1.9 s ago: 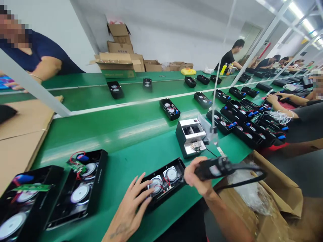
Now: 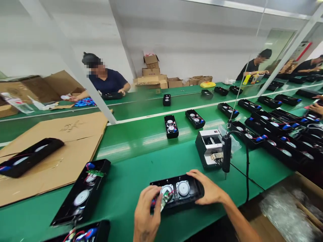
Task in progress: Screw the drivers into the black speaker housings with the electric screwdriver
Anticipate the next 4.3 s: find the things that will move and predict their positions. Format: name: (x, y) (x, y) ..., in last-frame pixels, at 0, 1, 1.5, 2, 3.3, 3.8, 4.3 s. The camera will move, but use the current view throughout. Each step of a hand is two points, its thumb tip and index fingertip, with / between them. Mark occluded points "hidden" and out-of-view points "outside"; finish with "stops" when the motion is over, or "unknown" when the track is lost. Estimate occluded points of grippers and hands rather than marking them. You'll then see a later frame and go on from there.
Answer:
black electric screwdriver: (227, 153) (227, 153) (227, 153) (227, 153) (227, 150) (249, 149) (228, 160)
black speaker housing: (176, 192) (180, 193) (182, 193) (180, 191) (182, 192) (183, 185) (186, 183)
left hand: (160, 196)/(162, 191) (171, 208)/(172, 203) (173, 211)/(179, 203) (173, 203)/(178, 199) (173, 206)/(175, 206) (178, 197)/(178, 200) (184, 196)/(182, 199)
right hand: (196, 205)/(185, 176) (184, 204)/(181, 207) (187, 218)/(182, 212) (183, 206)/(180, 204) (222, 153)/(229, 149) (231, 144)/(236, 147) (211, 164)/(215, 161)

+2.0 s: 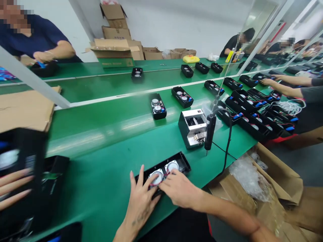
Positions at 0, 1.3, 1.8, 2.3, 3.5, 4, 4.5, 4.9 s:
black electric screwdriver: (210, 132) (210, 131) (234, 130) (215, 145) (177, 179) (223, 142) (212, 132) (215, 154)
black speaker housing: (163, 175) (165, 175) (166, 168) (169, 168) (167, 168) stops
left hand: (156, 189)/(161, 184) (156, 190)/(158, 191) (161, 182)/(161, 185) (167, 180)/(165, 183) (164, 180)/(170, 173) (161, 181)/(161, 184) stops
right hand: (166, 190)/(163, 189) (205, 134)/(211, 129) (216, 125)/(220, 127) (195, 149)/(199, 144) (156, 187)/(162, 176) (195, 142)/(200, 136) (198, 135)/(204, 131) (192, 157)/(197, 150)

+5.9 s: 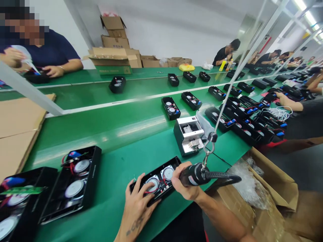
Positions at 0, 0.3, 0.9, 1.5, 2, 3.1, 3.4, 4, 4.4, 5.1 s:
black electric screwdriver: (212, 156) (219, 149) (204, 142) stops
black speaker housing: (159, 180) (157, 188) (131, 116) (146, 117) stops
black speaker housing: (75, 182) (75, 182) (75, 182) (75, 182) (139, 188) (160, 183) (160, 184) (162, 181) (163, 181) (161, 172)
left hand: (154, 197)/(153, 197) (123, 205)/(137, 197) (144, 122)/(140, 117) (65, 222)/(79, 199) (144, 200)/(150, 193) (147, 197)/(151, 196) (149, 199)/(155, 197) (155, 203)/(157, 196) (159, 201)/(161, 192) (156, 191)/(153, 188)

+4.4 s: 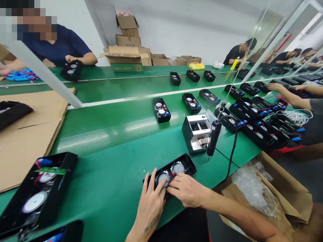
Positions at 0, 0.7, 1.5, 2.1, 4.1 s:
black electric screwdriver: (214, 137) (214, 137) (214, 137) (220, 148) hidden
black speaker housing: (171, 174) (169, 166) (171, 167) (169, 175) (170, 173)
left hand: (166, 192)/(169, 184) (164, 182)/(161, 179) (164, 187)/(164, 182) (167, 191)/(164, 190) (167, 188)/(166, 187)
right hand: (176, 193)/(170, 191) (165, 180)/(155, 173) (167, 184)/(160, 178) (209, 145)/(212, 143) unknown

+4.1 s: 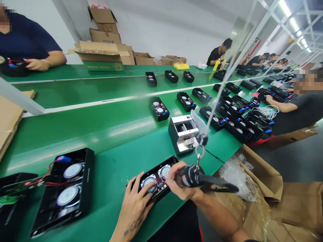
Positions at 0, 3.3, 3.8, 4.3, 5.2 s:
black speaker housing: (156, 179) (143, 151) (109, 119) stops
black speaker housing: (67, 190) (67, 190) (67, 190) (67, 190) (144, 195)
left hand: (155, 197)/(153, 196) (130, 151)/(135, 153) (117, 122)/(110, 120) unknown

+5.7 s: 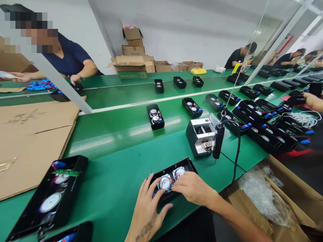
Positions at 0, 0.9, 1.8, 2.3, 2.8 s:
black electric screwdriver: (219, 141) (219, 141) (219, 139) (237, 145) (219, 141)
black speaker housing: (172, 180) (176, 181) (178, 181) (182, 175) (183, 175)
left hand: (165, 199)/(165, 189) (167, 192)/(168, 187) (168, 197)/(167, 193) (170, 194)/(166, 194) (170, 192)/(168, 192)
right hand: (175, 189)/(172, 192) (172, 189)/(168, 184) (211, 145)/(221, 137) (220, 141)/(224, 140) (206, 146)/(210, 141)

